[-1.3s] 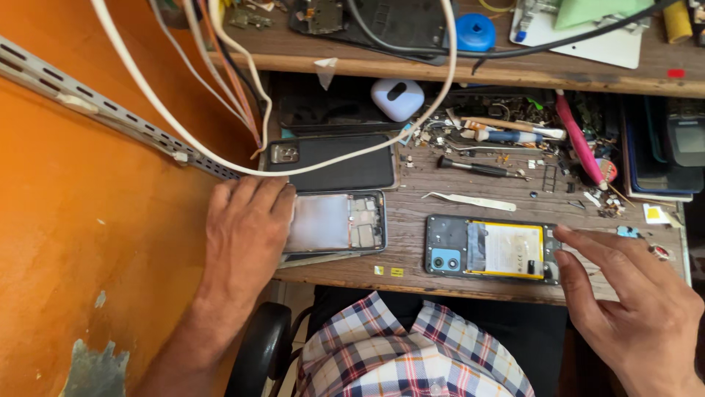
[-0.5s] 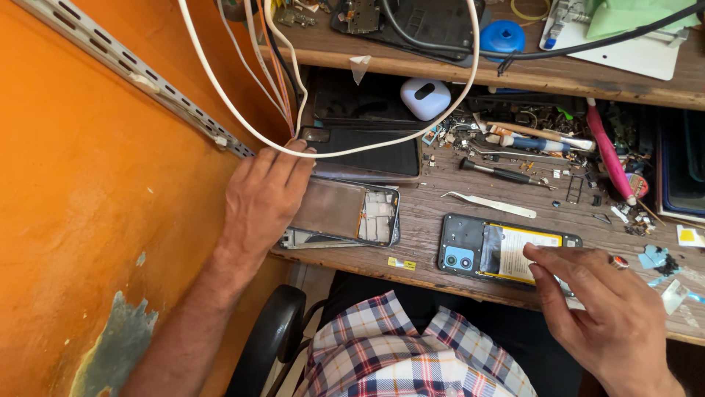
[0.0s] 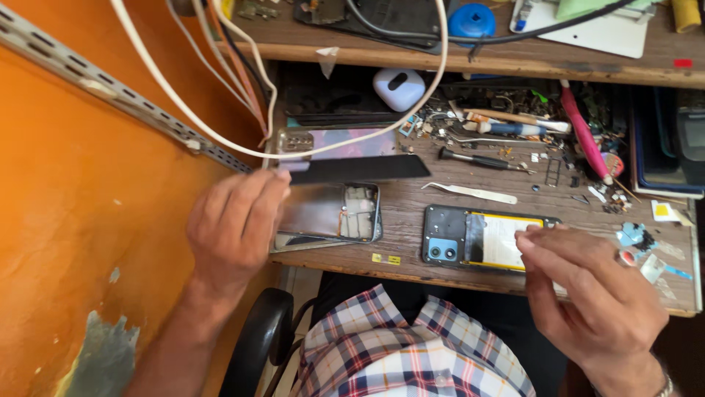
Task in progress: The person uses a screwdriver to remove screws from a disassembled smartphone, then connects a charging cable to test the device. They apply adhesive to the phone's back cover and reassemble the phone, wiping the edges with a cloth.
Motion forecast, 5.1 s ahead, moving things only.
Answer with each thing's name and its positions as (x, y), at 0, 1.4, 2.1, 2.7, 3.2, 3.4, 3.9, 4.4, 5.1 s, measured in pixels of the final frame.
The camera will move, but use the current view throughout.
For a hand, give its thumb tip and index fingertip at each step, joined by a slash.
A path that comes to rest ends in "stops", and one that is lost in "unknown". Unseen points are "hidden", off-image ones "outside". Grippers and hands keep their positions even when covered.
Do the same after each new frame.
dark blue phone back cover: (352, 169) (474, 232) (470, 232) (470, 233) (470, 234) (470, 234) (466, 232) (464, 230) (473, 234)
blue smartphone: (488, 239) (488, 239) (488, 239) (468, 233) (469, 234) (469, 234) (465, 233) (464, 230) (473, 233)
left hand: (291, 183)/(284, 177) (375, 262)/(382, 249) (379, 271)/(386, 256) (382, 272)/(387, 257) (387, 274)/(391, 258) (391, 273)/(396, 250) (400, 269)/(415, 241) (402, 267)/(421, 236) (422, 271)/(430, 217)
right hand: (529, 252)/(524, 239) (497, 284)/(480, 231) (490, 282)/(474, 232) (487, 282)/(473, 235) (489, 281)/(472, 236) (489, 281)/(472, 236) (485, 277)/(470, 239) (459, 276)/(441, 240) (502, 277)/(499, 217)

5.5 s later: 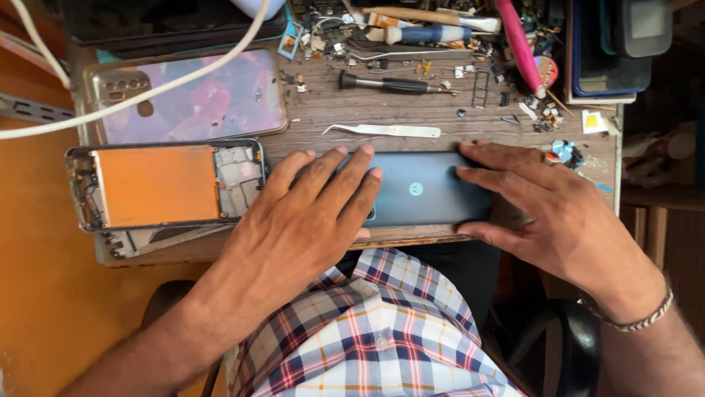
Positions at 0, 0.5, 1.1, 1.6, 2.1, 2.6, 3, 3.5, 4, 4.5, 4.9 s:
dark blue phone back cover: (416, 189) (417, 179) (464, 222) (463, 205) (532, 244) (510, 231) (493, 258) (488, 231) (459, 250) (317, 355) (325, 338)
blue smartphone: (416, 191) (417, 185) (461, 227) (462, 216) (523, 258) (504, 245) (485, 259) (478, 238) (449, 257) (316, 359) (322, 339)
left hand: (368, 237)/(369, 170) (368, 219)/(366, 163) (403, 227)/(427, 194) (466, 274)/(510, 247) (471, 287)/(532, 270) (456, 274)/(515, 256) (452, 280)/(469, 257) (403, 242)/(457, 227) (387, 264)/(409, 252) outside/(286, 344) (272, 359)/(300, 313)
right hand: (467, 239)/(464, 173) (481, 209)/(475, 185) (519, 238)/(535, 219) (533, 293)/(569, 288) (552, 300)/(585, 285) (515, 277)/(546, 251) (516, 256)/(543, 228) (537, 250)/(563, 226) (523, 257)/(526, 231) (381, 327)/(382, 298) (439, 272)/(447, 236)

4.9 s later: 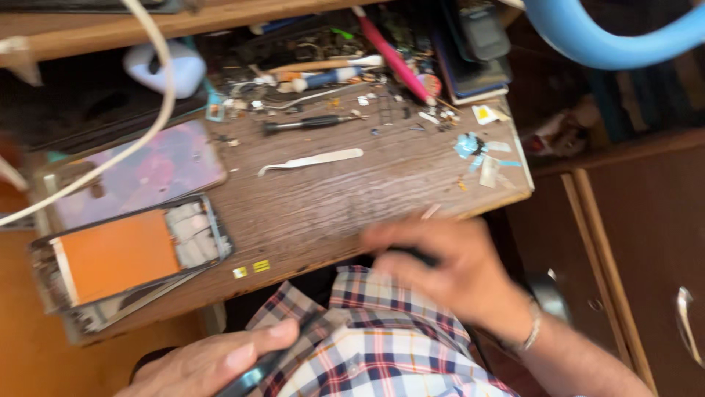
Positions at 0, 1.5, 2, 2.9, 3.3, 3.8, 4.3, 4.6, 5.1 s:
dark blue phone back cover: (275, 355) outside outside outside outside outside outside stops
blue smartphone: (275, 358) outside outside outside outside outside outside stops
silver razor blade: (489, 171) hidden outside outside outside outside outside outside outside
left hand: (228, 390)/(242, 336) outside outside outside outside outside outside stops

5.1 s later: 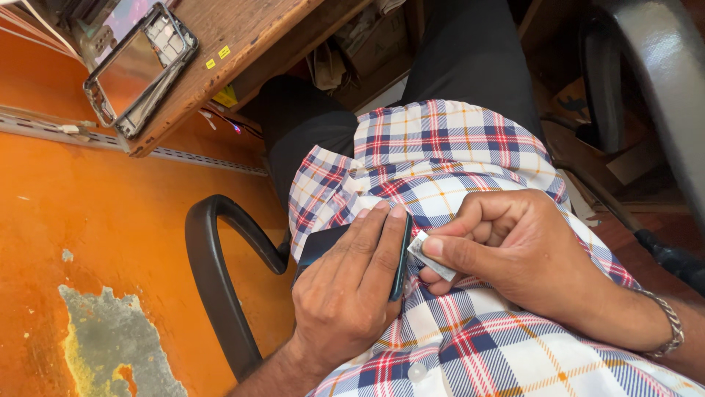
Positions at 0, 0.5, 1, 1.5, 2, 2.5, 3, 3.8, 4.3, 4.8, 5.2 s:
dark blue phone back cover: (331, 240) (330, 239) (330, 240) (331, 239) (330, 240) (328, 239) (330, 256) (344, 279) (370, 271) (370, 271) (313, 208)
blue smartphone: (352, 250) (352, 251) (352, 251) (354, 251) (352, 253) (350, 250) (333, 259) (345, 284) (369, 276) (373, 274) (379, 241)
silver razor blade: (431, 255) (429, 253) (431, 256) (430, 256) (428, 262) (424, 260) (476, 206) (456, 227) (479, 269) (437, 248) (405, 228)
left hand: (388, 256)/(394, 209) (388, 257)/(394, 209) (387, 252)/(398, 210) (386, 256)/(397, 210) (386, 257)/(396, 211) (383, 258)/(393, 210) (361, 255)/(352, 221) (373, 293)/(386, 258) (381, 303)/(404, 275) (377, 293)/(394, 243) (380, 216)/(390, 173)
right hand: (442, 247)/(442, 253) (436, 246)/(437, 251) (435, 246)/(436, 254) (437, 247)/(433, 248) (438, 249)/(438, 259) (438, 258)/(437, 256) (489, 198)/(477, 191) (467, 233)/(455, 214) (495, 298)/(444, 302) (451, 258)/(427, 233) (427, 227)/(415, 210)

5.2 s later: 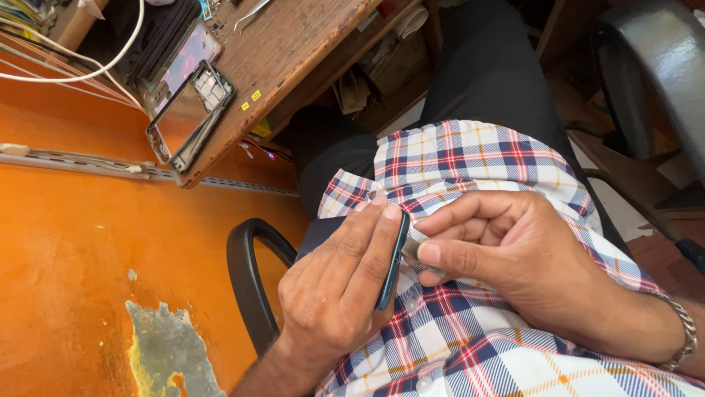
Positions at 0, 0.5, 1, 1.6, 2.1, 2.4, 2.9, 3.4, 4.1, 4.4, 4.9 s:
dark blue phone back cover: (328, 234) (331, 236) (331, 239) (330, 238) (379, 263) (330, 289) (326, 281) (327, 278) (255, 198) (248, 138) (302, 67)
blue smartphone: (386, 260) (392, 262) (353, 255) (392, 260) (383, 267) (334, 292) (328, 284) (330, 281) (294, 256) (249, 139) (304, 76)
silver razor blade: (416, 249) (416, 258) (427, 269) (439, 255) (450, 242) (456, 234) (463, 234) (465, 233) (369, 39) (344, 45) (328, 18)
left hand: (387, 238)/(390, 201) (392, 249)/(396, 209) (407, 249)/(397, 208) (389, 244)/(392, 208) (393, 247)/(387, 215) (362, 270)/(348, 242) (349, 265)/(338, 246) (354, 271)/(341, 248) (306, 267)/(308, 202) (272, 126)/(256, 90) (242, 102)/(247, 90)
right hand: (435, 248)/(425, 233) (435, 260)/(428, 244) (434, 254)/(433, 259) (445, 290)/(408, 261) (442, 289)/(425, 253) (463, 242)/(453, 225) (460, 247)/(444, 220) (465, 248)/(453, 217) (352, 37)/(346, 37) (328, 56)/(317, 43) (359, 68)/(358, 51)

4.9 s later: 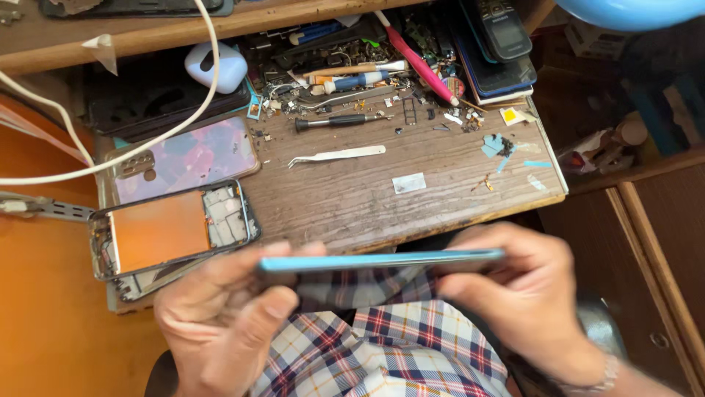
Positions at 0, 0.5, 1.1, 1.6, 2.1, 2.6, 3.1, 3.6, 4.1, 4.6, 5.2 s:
dark blue phone back cover: (380, 260) (394, 276) (356, 261) (363, 272) (371, 280) (368, 278) (357, 273) (360, 274) (356, 266) (399, 318) (600, 195)
blue smartphone: (380, 276) (395, 283) (359, 269) (364, 276) (371, 284) (369, 282) (358, 276) (360, 277) (356, 269) (399, 319) (597, 224)
black SIM card tray: (410, 111) (410, 111) (434, 149) (473, 150) (472, 146) (463, 145) (440, 202) (408, 278) hidden hidden hidden
left hand: (287, 296)/(287, 251) (375, 337)/(390, 316) (325, 312)/(360, 281) (337, 318)/(342, 303) (339, 326)/(345, 311) (338, 320)/(342, 306) (327, 315)/(329, 303) (329, 310)/(331, 299) (328, 309)/(326, 301) (388, 320)/(387, 301) (647, 172)/(680, 130)
right hand: (441, 289)/(444, 262) (395, 295)/(394, 274) (423, 156)/(419, 137) (458, 163)/(456, 129) (469, 151)/(474, 134) (455, 164)/(461, 120) (418, 211)/(429, 200) (384, 259)/(395, 251) (378, 286)/(369, 262) (420, 299)/(411, 295) (570, 246)/(552, 228)

